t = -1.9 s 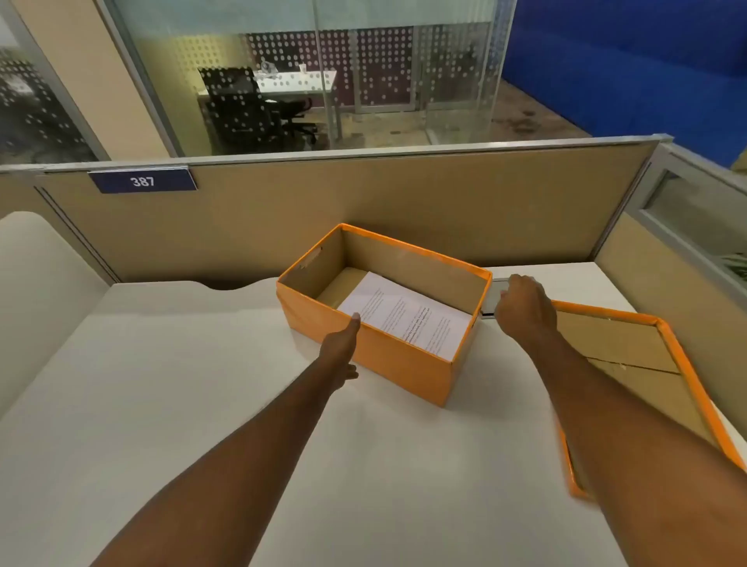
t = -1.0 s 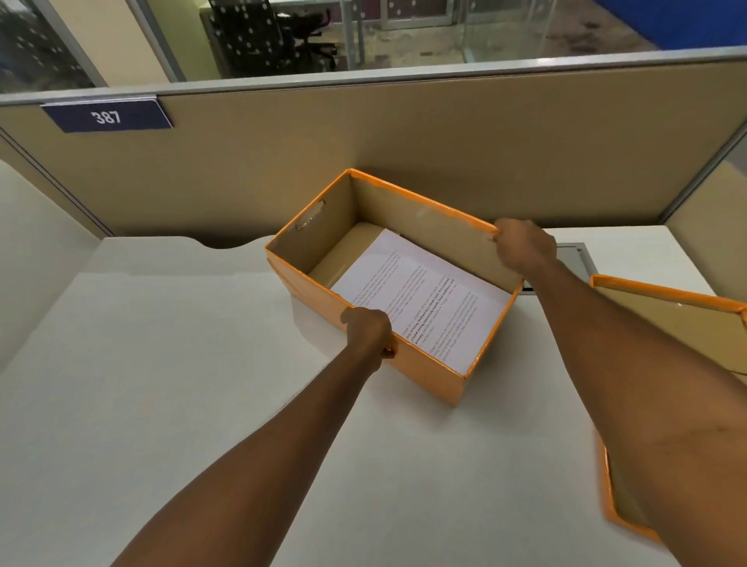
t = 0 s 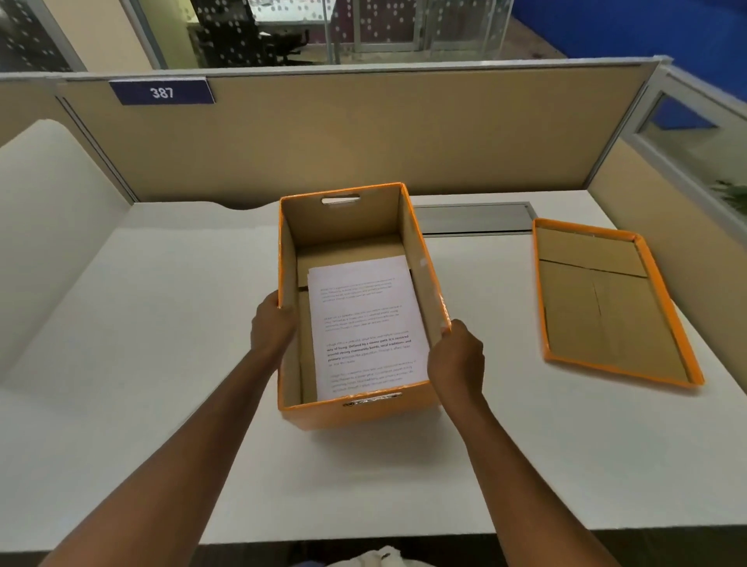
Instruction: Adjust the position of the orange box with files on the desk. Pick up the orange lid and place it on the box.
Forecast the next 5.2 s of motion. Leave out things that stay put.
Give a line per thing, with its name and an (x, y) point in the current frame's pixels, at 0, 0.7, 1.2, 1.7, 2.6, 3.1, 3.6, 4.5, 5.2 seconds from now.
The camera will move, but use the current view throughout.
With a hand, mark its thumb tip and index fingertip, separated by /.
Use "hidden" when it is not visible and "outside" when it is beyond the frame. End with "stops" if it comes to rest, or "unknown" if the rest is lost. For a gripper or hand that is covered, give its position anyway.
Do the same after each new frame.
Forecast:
orange cardboard box: (360, 306) (349, 343) (347, 342) (338, 450) stops
orange box lid: (607, 300) (607, 300) (607, 300) (607, 300) (561, 311) (553, 316) (545, 289) (488, 147) (403, 284)
left hand: (286, 308)/(295, 308) (280, 332)/(282, 325) (285, 324)/(262, 316) (470, 310)/(467, 315) (556, 327)/(548, 328) (546, 312)/(535, 328) (512, 313)/(508, 319) (538, 179)/(504, 189) (302, 273)/(291, 265)
right hand: (446, 336)/(443, 335) (433, 375)/(430, 371) (426, 372)/(427, 379) (516, 351)/(527, 357) (667, 341)/(689, 350) (692, 354)/(694, 358) (700, 309)/(693, 316) (476, 268)/(510, 234) (449, 319)/(478, 318)

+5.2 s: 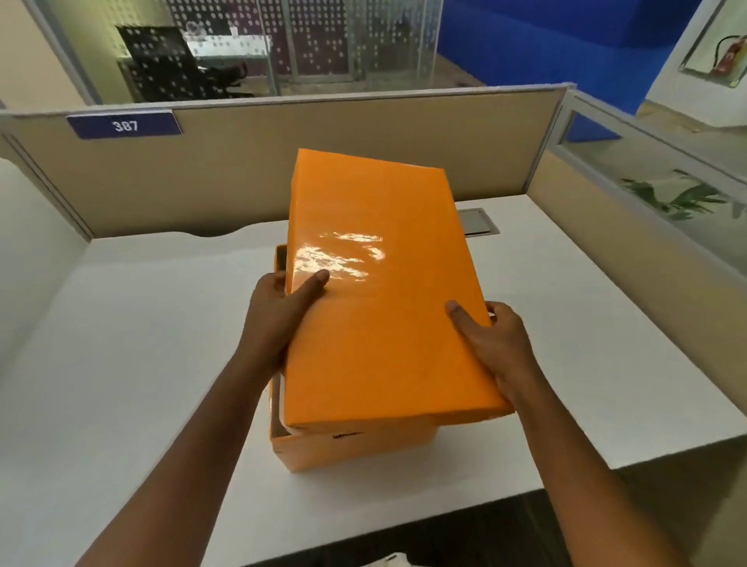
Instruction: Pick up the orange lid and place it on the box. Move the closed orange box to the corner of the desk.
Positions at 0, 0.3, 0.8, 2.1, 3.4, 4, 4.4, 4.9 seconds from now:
orange cardboard box: (350, 447) (350, 447) (350, 447) (350, 447) (350, 447) (350, 447) (350, 447) (366, 435)
orange box lid: (383, 292) (365, 301) (351, 314) (348, 323) (352, 329) (353, 330) (348, 321) (350, 319)
left hand: (320, 276)/(301, 273) (312, 320)/(279, 295) (295, 336)/(260, 311) (270, 305)/(247, 307) (292, 259)/(278, 242) (298, 259)/(275, 241) (262, 306)/(257, 305) (276, 373)/(268, 356)
right hand: (452, 302)/(471, 302) (426, 318)/(440, 314) (406, 331)/(427, 324) (397, 305)/(432, 292) (362, 250)/(381, 228) (363, 245)/(380, 229) (403, 285)/(418, 278) (425, 330)/(424, 327)

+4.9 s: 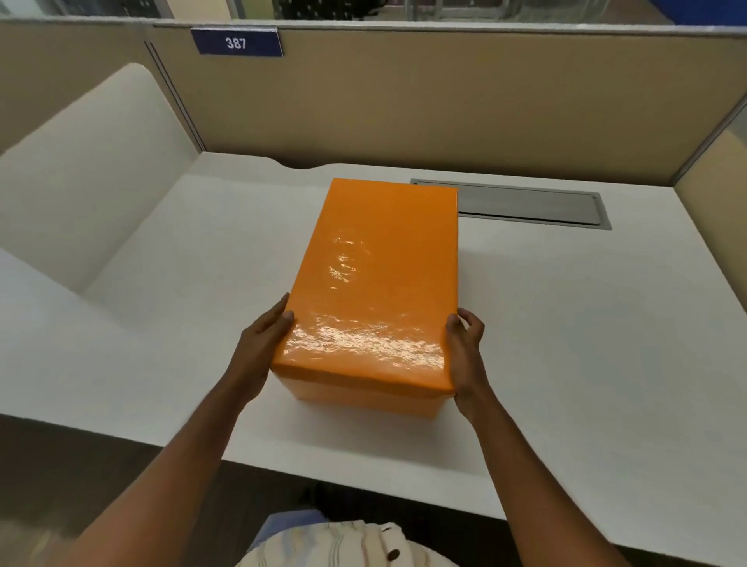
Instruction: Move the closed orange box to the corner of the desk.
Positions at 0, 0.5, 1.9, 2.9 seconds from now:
orange cardboard box: (365, 397) (359, 390) (180, 227) (183, 226)
orange box lid: (379, 281) (372, 276) (180, 143) (176, 142)
left hand: (289, 311)/(290, 293) (280, 298)/(286, 280) (106, 161)/(114, 155) (122, 170)/(107, 163)
right hand: (452, 315)/(455, 312) (438, 306)/(436, 303) (208, 153)/(232, 158) (199, 158)/(224, 161)

